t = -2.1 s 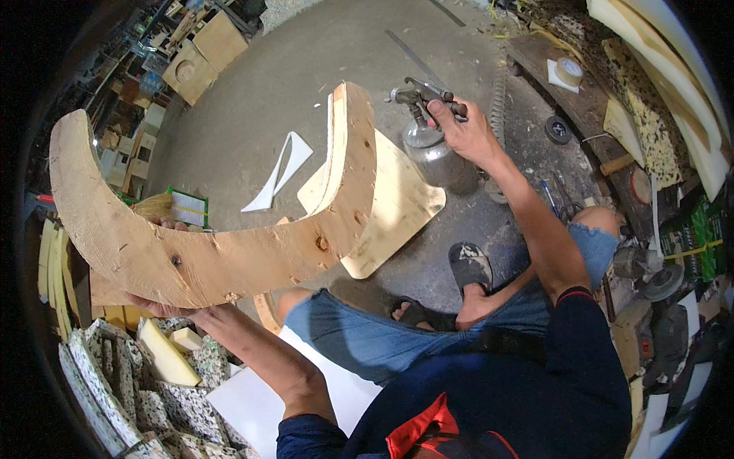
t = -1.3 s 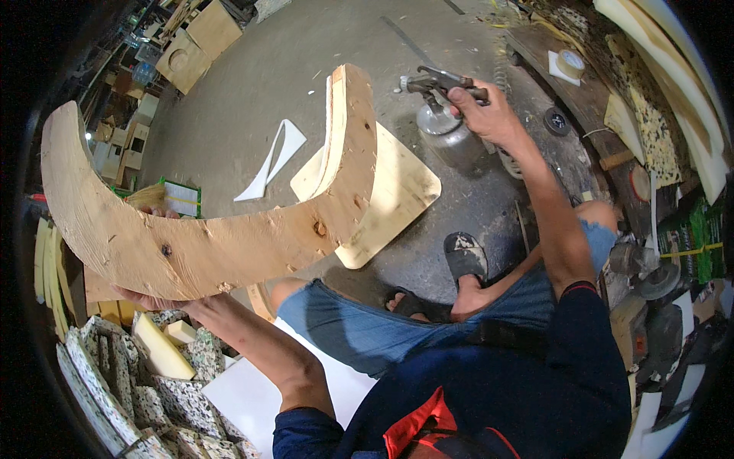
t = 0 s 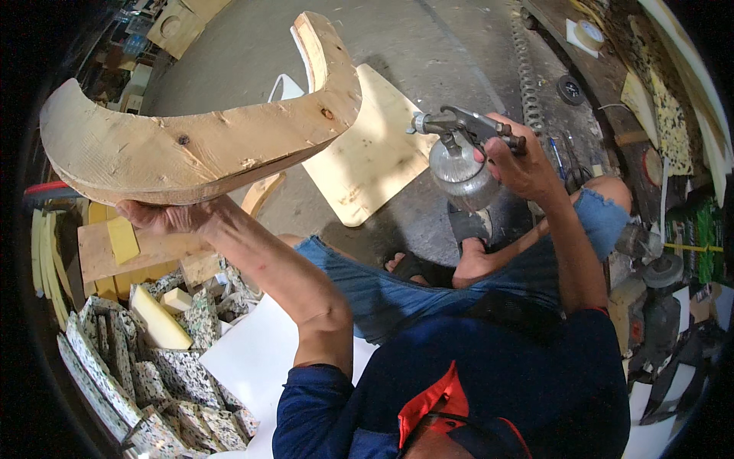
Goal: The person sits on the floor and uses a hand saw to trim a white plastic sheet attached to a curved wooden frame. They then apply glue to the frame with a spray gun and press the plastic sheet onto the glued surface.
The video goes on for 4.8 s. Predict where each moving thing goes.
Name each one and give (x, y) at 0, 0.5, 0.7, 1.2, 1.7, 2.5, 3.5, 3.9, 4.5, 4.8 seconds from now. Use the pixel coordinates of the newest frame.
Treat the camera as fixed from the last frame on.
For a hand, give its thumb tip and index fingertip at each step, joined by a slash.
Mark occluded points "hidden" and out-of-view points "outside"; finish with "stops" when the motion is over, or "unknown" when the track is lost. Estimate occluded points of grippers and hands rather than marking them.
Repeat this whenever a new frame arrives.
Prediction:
curved wooden frame with white foam backing: (224, 147) (215, 165) (220, 182) (229, 187) (238, 183) (257, 152) (269, 156) (270, 147) (246, 168) (239, 169)
metal glue spray gun: (459, 158) (440, 175) (441, 147) (451, 129) (446, 114) (414, 200) (441, 190) (433, 189) (399, 201) (400, 189)
left hand: (122, 204)/(113, 168) (139, 220)/(124, 187) (136, 233)/(126, 196) (149, 236)/(137, 200) (158, 241)/(145, 187) (233, 171)/(222, 147) (234, 145)/(249, 135) (224, 107)/(241, 102) (154, 220)/(136, 194) (166, 240)/(138, 221)
right hand: (484, 137)/(483, 152) (481, 145)/(465, 157) (449, 120)/(449, 123) (464, 103)/(461, 109) (451, 92)/(454, 94) (458, 180)/(444, 183) (459, 173)/(454, 167) (453, 171)/(450, 172) (429, 198)/(417, 183) (423, 169)/(419, 171)

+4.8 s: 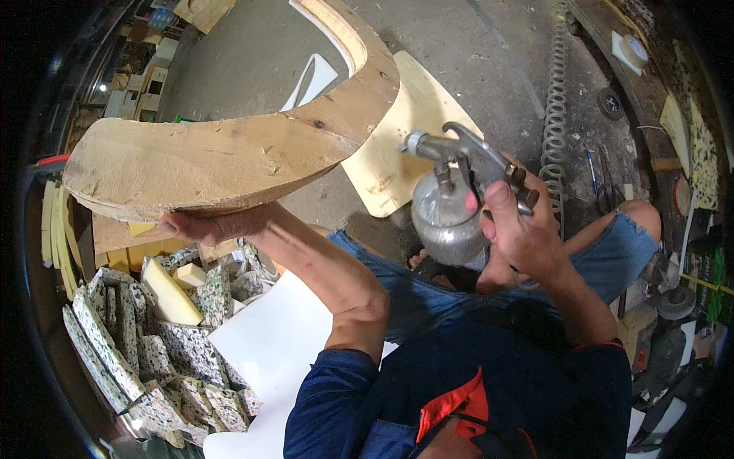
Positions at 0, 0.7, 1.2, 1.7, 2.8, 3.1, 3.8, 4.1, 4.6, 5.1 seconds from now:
curved wooden frame with white foam backing: (270, 155) (291, 163) (250, 168) (254, 184) (290, 209) (361, 152) (441, 143) (435, 157) (423, 163) (423, 163)
metal glue spray gun: (450, 197) (481, 170) (448, 219) (465, 219) (512, 105) (583, 98) (625, 138) stops
left hand: (184, 230)/(154, 206) (190, 234)/(164, 213) (210, 207)/(199, 171) (207, 209)/(198, 173) (180, 250)/(189, 166) (216, 178)/(221, 142) (315, 175)/(317, 165) (348, 181)/(344, 187) (324, 170)/(321, 170) (251, 217)/(250, 216)
right hand: (479, 181)/(469, 178) (483, 144)/(488, 151) (506, 215)/(481, 190) (503, 202)/(491, 203) (527, 76)/(524, 91) (607, 76)/(601, 86) (629, 147)/(639, 143) (629, 192)/(641, 191) (615, 278)/(617, 279) (666, 229)/(672, 227)

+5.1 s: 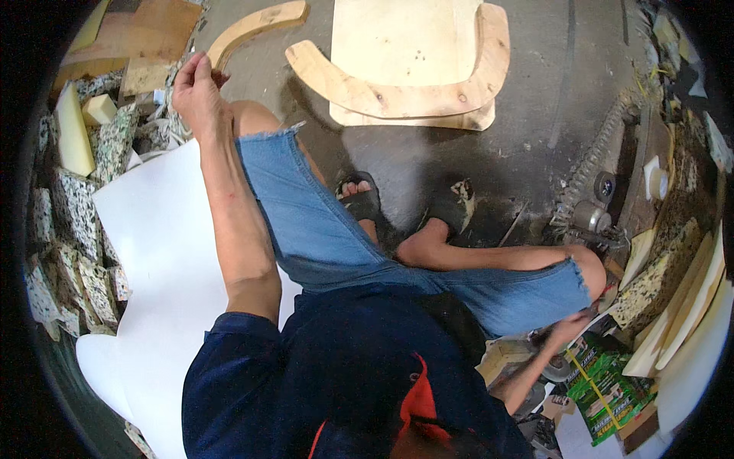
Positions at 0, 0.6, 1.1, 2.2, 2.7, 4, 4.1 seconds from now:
claw hammer: (596, 308) (372, 90) (361, 80) hidden hidden hidden hidden
large white foam sheet: (161, 293) (161, 293) (161, 293) (161, 293) (161, 293) (202, 282) (200, 275)
left hand: (199, 55)/(198, 54) (209, 48)/(207, 48) (212, 48)/(212, 50) (216, 44)/(239, 35) (324, 99)/(407, 56) (139, 320)/(126, 317) (138, 320)/(125, 314)
right hand: (580, 308)/(585, 311) (394, 112)/(380, 85) (381, 106)/(366, 80) (531, 335)/(530, 336) (401, 98)/(422, 40) (434, 102)/(437, 93) (422, 106)/(425, 96)

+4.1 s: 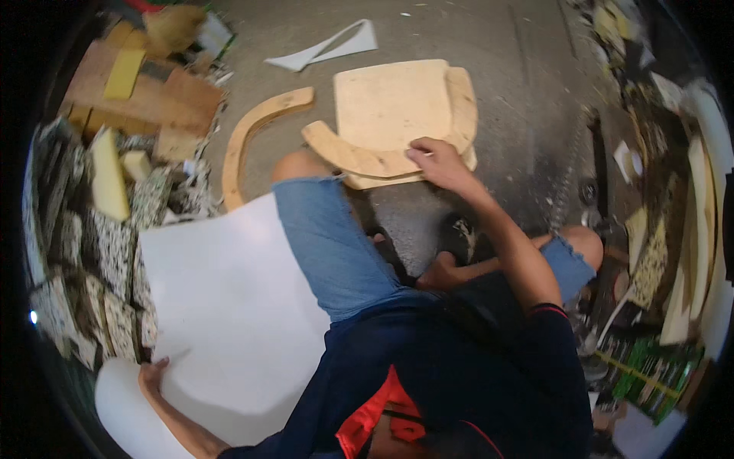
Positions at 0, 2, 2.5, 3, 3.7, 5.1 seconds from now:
large white foam sheet: (229, 327) (271, 61) (299, 55) (303, 87) (362, 44) (384, 93)
left hand: (164, 355)/(150, 350) (234, 169)/(233, 173) (214, 85)/(222, 87) (222, 72)/(235, 73) (231, 4)/outside (293, 126)/(290, 119)
right hand: (413, 151)/(415, 146) outside outside (370, 84)/(384, 92) outside (459, 104)/(472, 98)

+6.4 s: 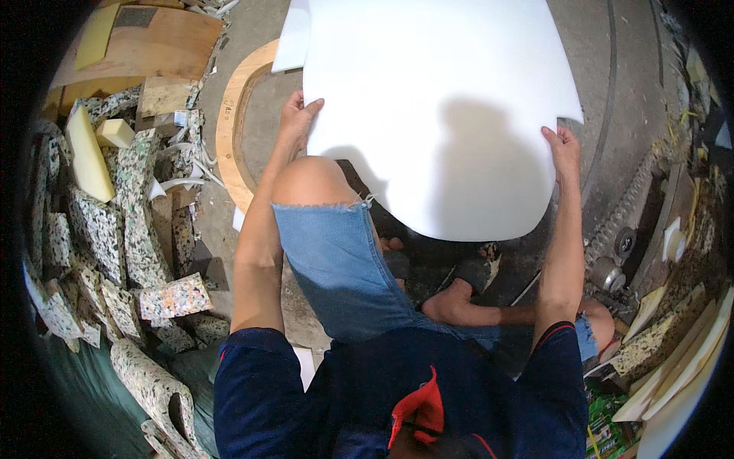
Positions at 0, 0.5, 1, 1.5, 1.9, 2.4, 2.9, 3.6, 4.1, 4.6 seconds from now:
large white foam sheet: (436, 103) (433, 93) (439, 72) (428, 92) (429, 70) (428, 80) (586, 100) (219, 159) (225, 107) outside
left hand: (321, 100)/(315, 96) (327, 99)/(320, 96) (331, 48)/(315, 48) (314, 84)/(309, 82) (307, 89)/(300, 89) (306, 88)/(300, 89) outside (86, 204)/(75, 167) (89, 148)/(82, 127) outside
right hand: (543, 128)/(548, 128) (547, 134)/(549, 136) (561, 131)/(564, 136) (541, 130)/(546, 132) (523, 134)/(529, 141) (529, 137)/(530, 141) unknown

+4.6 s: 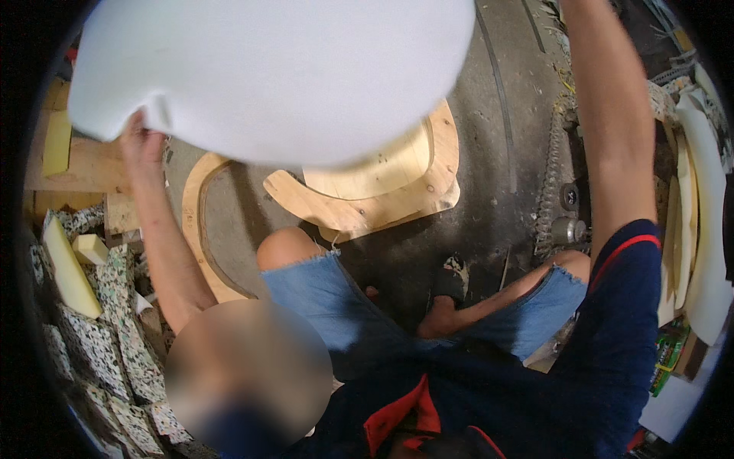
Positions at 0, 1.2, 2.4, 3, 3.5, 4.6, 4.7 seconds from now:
large white foam sheet: (281, 69) (358, 149) (351, 142) (361, 165) (360, 162) (355, 129) (356, 129)
left hand: (137, 110)/(141, 101) (255, 170)/(254, 170) (245, 208)/(246, 206) (254, 211)/(255, 208) (276, 215)/(274, 214) (261, 225)/(258, 226) (260, 227)/(258, 227)
right hand: outside (473, 107)/(473, 106) (457, 144)/(458, 142) (474, 132)/(473, 132) (472, 142)/(472, 142) (427, 106)/(433, 101) (432, 105)/(438, 102)

